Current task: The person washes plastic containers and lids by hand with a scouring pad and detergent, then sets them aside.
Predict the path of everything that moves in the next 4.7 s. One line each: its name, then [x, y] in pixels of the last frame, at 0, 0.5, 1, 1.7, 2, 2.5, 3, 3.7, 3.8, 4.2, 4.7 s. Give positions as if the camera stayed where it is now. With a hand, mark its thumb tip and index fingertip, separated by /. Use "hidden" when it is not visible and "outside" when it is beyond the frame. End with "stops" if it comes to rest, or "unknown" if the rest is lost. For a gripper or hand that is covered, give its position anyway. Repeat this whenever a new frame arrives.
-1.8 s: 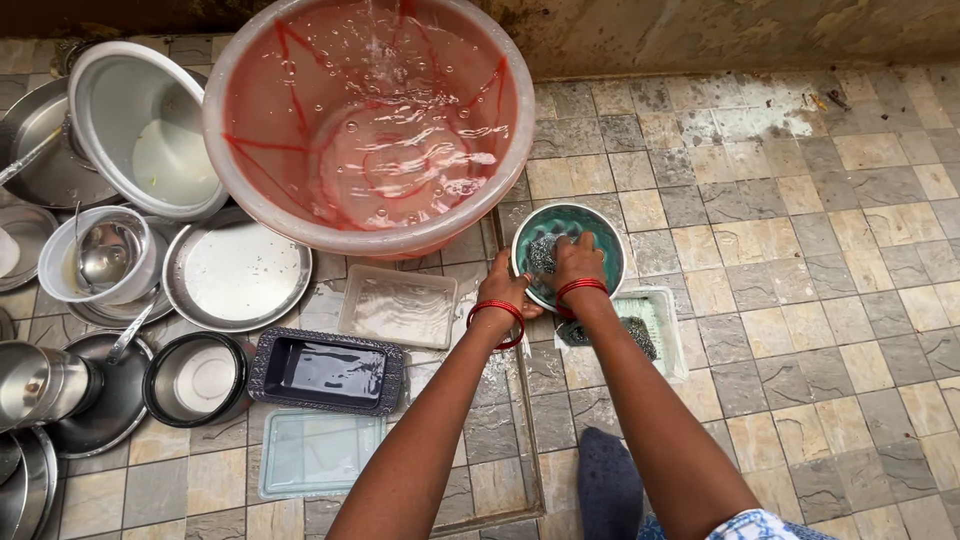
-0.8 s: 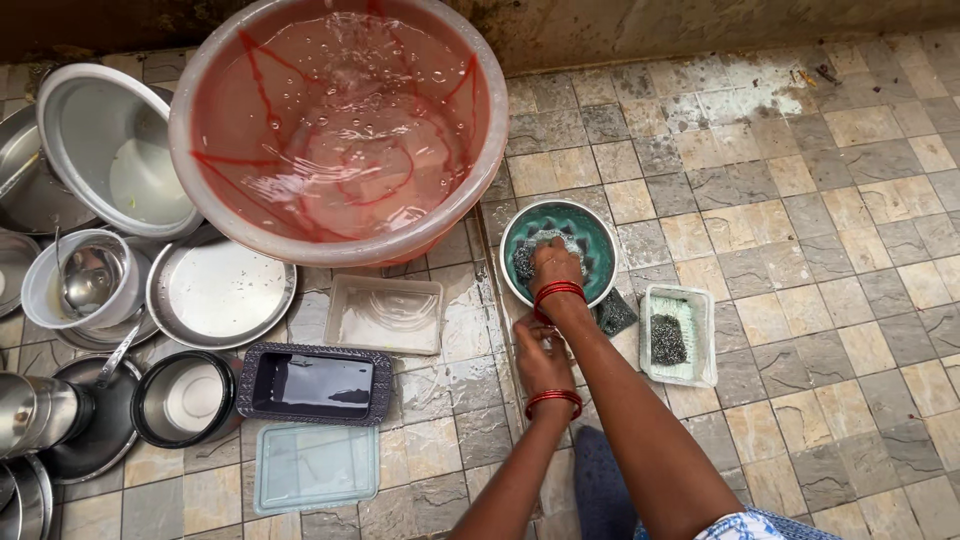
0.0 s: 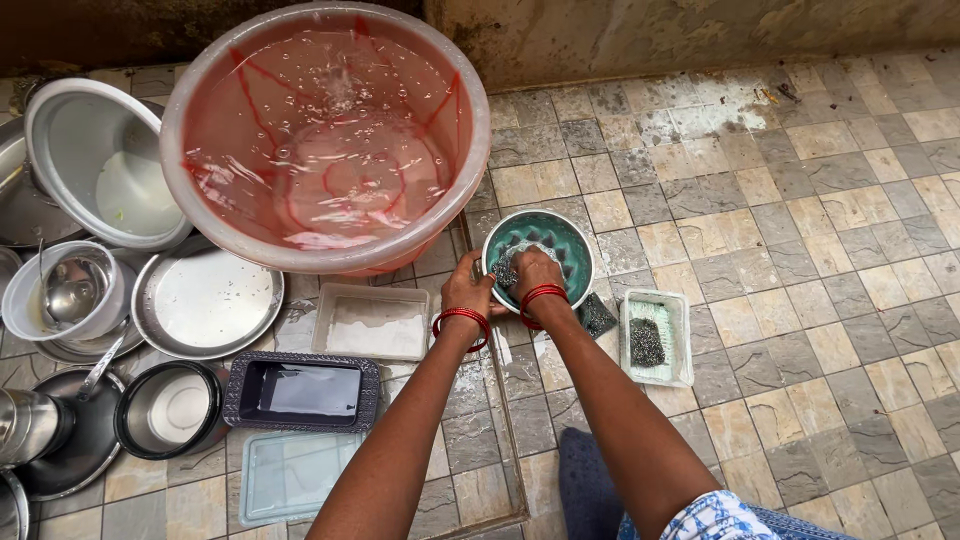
steel wool scouring pad: [507, 273] [513, 272] [520, 257] [535, 256] [536, 266] [517, 271] [539, 251] [512, 272] [509, 276] [510, 264] [524, 242]
dark purple rectangular tray: [303, 391] [303, 391] [303, 391] [303, 391] [303, 391] [303, 391] [290, 410] [166, 417] [134, 430] [138, 417] [138, 417]
light blue rectangular lid: [297, 476] [297, 476] [297, 476] [297, 476] [297, 476] [297, 476] [297, 476] [297, 476] [297, 476] [262, 513] [290, 458]
round steel container with black rim: [170, 408] [170, 408] [170, 408] [170, 408] [170, 408] [170, 408] [170, 408] [74, 372] [55, 380] [72, 363] [72, 363]
left hand: [493, 274]/[487, 248] [494, 261]/[486, 249] [492, 261]/[483, 249] [390, 349]/[390, 328] [335, 348]/[340, 333] [510, 318]/[515, 298] [351, 441]/[325, 417] [203, 478]/[201, 461] [187, 473]/[192, 446] [281, 510]/[297, 474] [407, 349]/[399, 325]
right hand: [519, 284]/[520, 265] [533, 272]/[531, 251] [527, 275]/[529, 253] [529, 264]/[533, 255] [549, 276]/[547, 245] [524, 288]/[526, 272] [541, 269]/[547, 238] [521, 292]/[518, 264] [530, 285]/[520, 266] [526, 285]/[526, 257] [536, 257]/[531, 233]

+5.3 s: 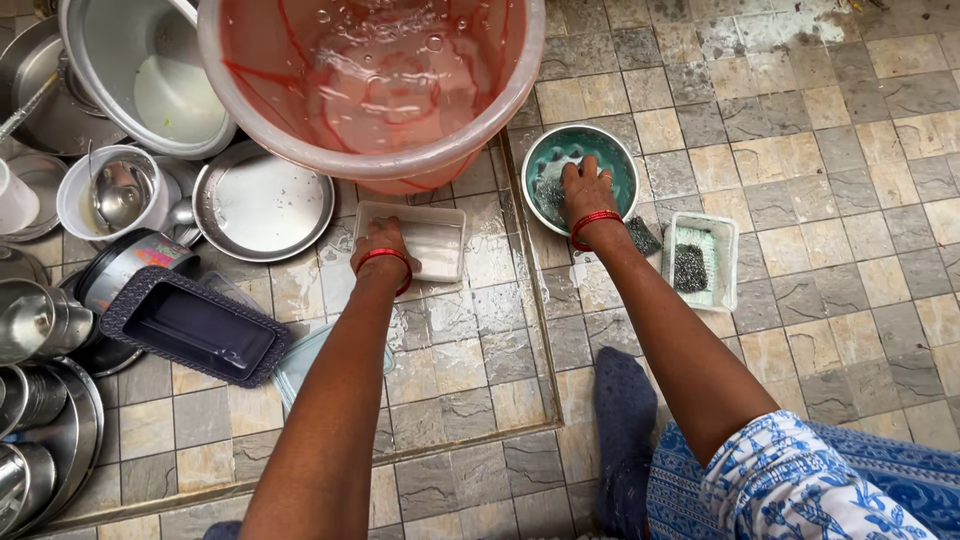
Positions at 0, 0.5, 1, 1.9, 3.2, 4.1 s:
steel wool scouring pad: [555, 189] [594, 176] [438, 290] [329, 232] [195, 328] [247, 375]
clear rectangular plastic container: [411, 243] [370, 247] [215, 451] outside outside outside
left hand: [408, 263]/[388, 231] [326, 254]/[318, 233] [218, 381]/[196, 354] [170, 315]/[102, 344] [135, 352]/[152, 332] [137, 358]/[133, 324]
right hand: [573, 189]/[571, 174] [581, 195]/[601, 164] [412, 278]/[411, 274] [340, 243]/[346, 233] [202, 336]/[201, 309] [276, 359]/[257, 361]

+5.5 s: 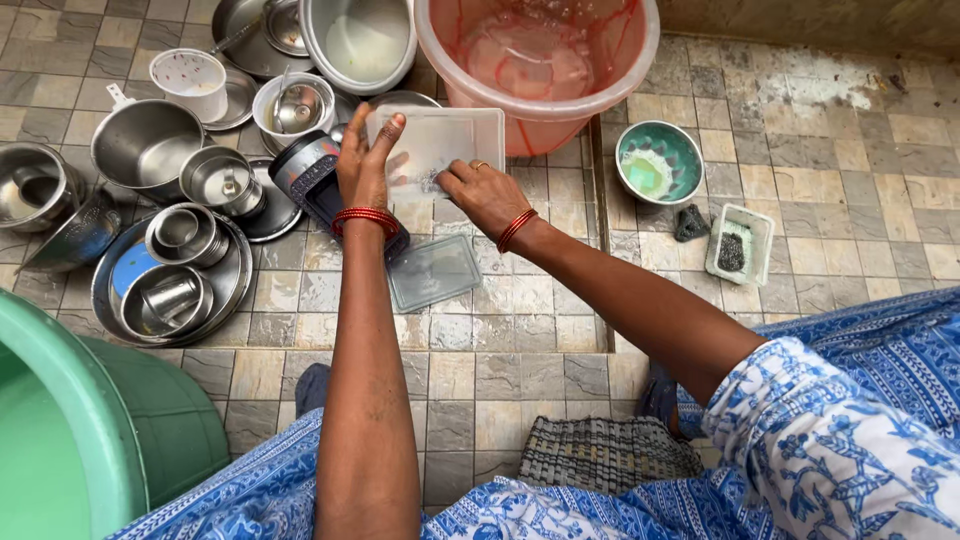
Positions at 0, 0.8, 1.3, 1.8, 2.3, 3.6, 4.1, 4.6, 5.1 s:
steel wool scouring pad: [437, 181] [365, 192] [319, 144] [283, 117] [386, 159] [346, 180] [387, 205] [446, 191] [436, 144]
clear rectangular plastic container: [435, 152] [321, 167] [265, 130] [215, 98] [344, 137] [298, 162] [347, 180] [432, 177] [468, 162]
dark purple rectangular tray: [333, 199] [333, 199] [341, 173] [375, 113] [486, 203] [378, 127] [465, 246] stops
left hand: [401, 118]/[361, 106] [289, 164]/[234, 167] [225, 137]/[175, 154] [168, 101]/[115, 129] [304, 134]/[263, 153] [259, 157]/[204, 174] [307, 163]/[270, 171] [398, 150]/[371, 148] [418, 163]/[392, 150]
right hand: [447, 203]/[440, 187] [448, 215]/[444, 212] [381, 214]/[385, 190] [418, 172]/[421, 170] [532, 224]/[539, 217] [431, 151]/[428, 161] [480, 205]/[491, 178] [448, 209]/[445, 189] [440, 169]/[441, 143]

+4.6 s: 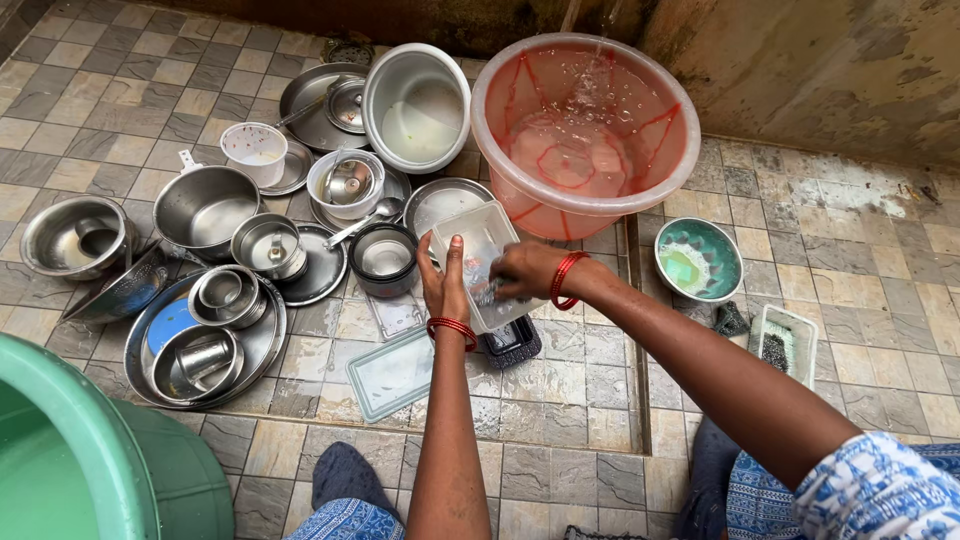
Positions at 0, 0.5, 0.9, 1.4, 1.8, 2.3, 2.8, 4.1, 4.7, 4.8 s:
steel wool scouring pad: [497, 279] [490, 235] [465, 244] [457, 261] [466, 288] [459, 290] [485, 288] [472, 305] [490, 285] [490, 287]
clear rectangular plastic container: [485, 266] [519, 254] [489, 254] [467, 259] [457, 266] [451, 260] [460, 258] [481, 265] [500, 249] [483, 256]
left hand: [457, 240]/[428, 234] [474, 252]/[448, 237] [435, 252]/[436, 236] [403, 248]/[423, 234] [401, 252]/[425, 239] [409, 247]/[413, 230] [424, 256]/[421, 235] [448, 280]/[433, 262] [485, 272]/[436, 256] [476, 271]/[434, 259]
right hand: [498, 297]/[495, 277] [492, 258]/[494, 234] [461, 261]/[454, 252] [454, 287]/[447, 279] [457, 294]/[442, 285] [469, 304]/[458, 296] [485, 315]/[475, 295] [482, 322]/[463, 301] [515, 297]/[505, 281] [493, 306]/[491, 293]

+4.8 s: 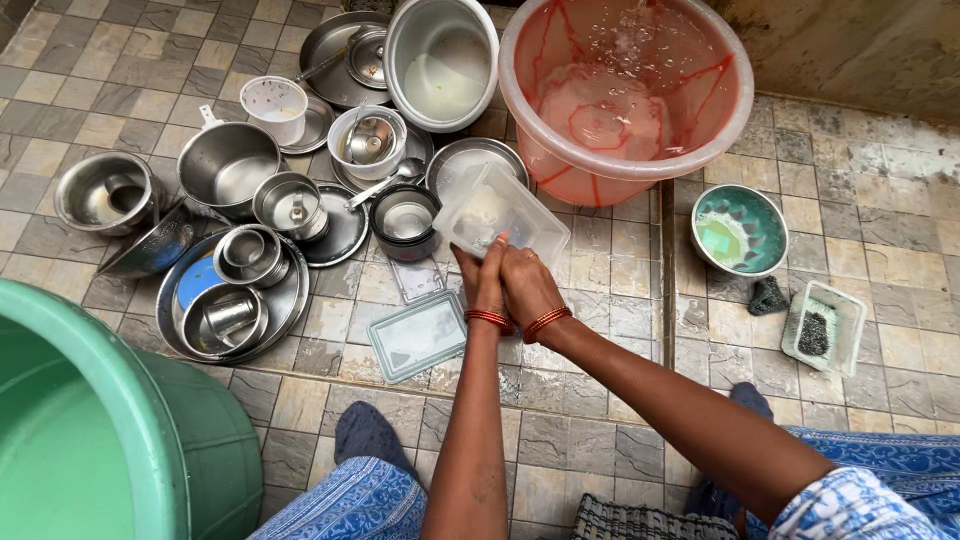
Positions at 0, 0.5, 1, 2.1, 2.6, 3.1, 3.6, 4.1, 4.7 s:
steel wool scouring pad: [507, 252] [493, 287] [486, 265] [549, 227] [540, 210] [530, 195] [546, 279] [566, 234] [540, 239]
clear rectangular plastic container: [501, 219] [489, 239] [494, 247] [499, 245] [523, 277] [516, 260] [516, 257] [528, 262] [506, 298]
left hand: [493, 235]/[448, 220] [468, 239]/[460, 228] [470, 227]/[453, 230] [494, 224]/[441, 222] [496, 257]/[474, 216] [505, 241]/[487, 201] [501, 245]/[468, 202] [499, 226]/[464, 234] [513, 259]/[493, 259]
right hand: [509, 273]/[508, 259] [505, 307]/[486, 299] [493, 286]/[480, 271] [547, 246]/[560, 224] [537, 222]/[544, 198] [532, 215]/[536, 191] [533, 283]/[552, 283] [552, 243]/[573, 232] [542, 252]/[539, 227]

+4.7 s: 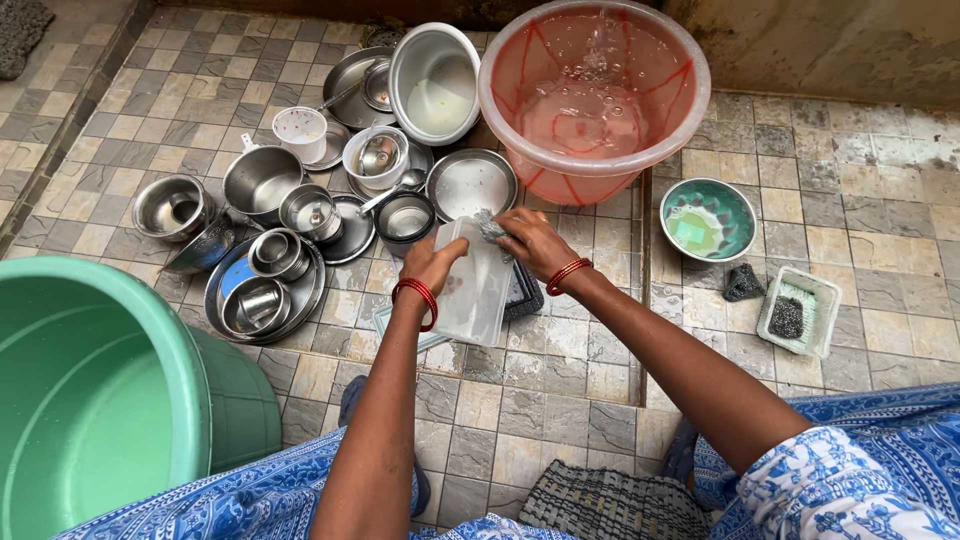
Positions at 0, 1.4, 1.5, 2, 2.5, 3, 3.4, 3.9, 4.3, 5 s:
steel wool scouring pad: [494, 228] [472, 232] [475, 229] [469, 257] [481, 244] [457, 244] [485, 265] [479, 287] [466, 269] [477, 261]
clear rectangular plastic container: [471, 280] [489, 253] [501, 248] [468, 237] [456, 224] [458, 230] [461, 236] [479, 237] [472, 217] [480, 241]
left hand: [469, 245]/[463, 249] [471, 229]/[453, 222] [465, 227]/[447, 221] [431, 207]/[432, 198] [438, 214]/[422, 202] [428, 208]/[418, 189] [435, 220]/[421, 187] [457, 215]/[445, 174] [466, 229]/[412, 203] [436, 245]/[429, 230]
right hand: [495, 238]/[492, 218] [480, 243]/[477, 233] [481, 240]/[479, 232] [466, 270]/[458, 261] [478, 249]/[487, 248] [455, 263]/[448, 254] [483, 301]/[465, 282] [483, 301]/[478, 278] [468, 279]/[465, 265] [473, 284]/[469, 261]

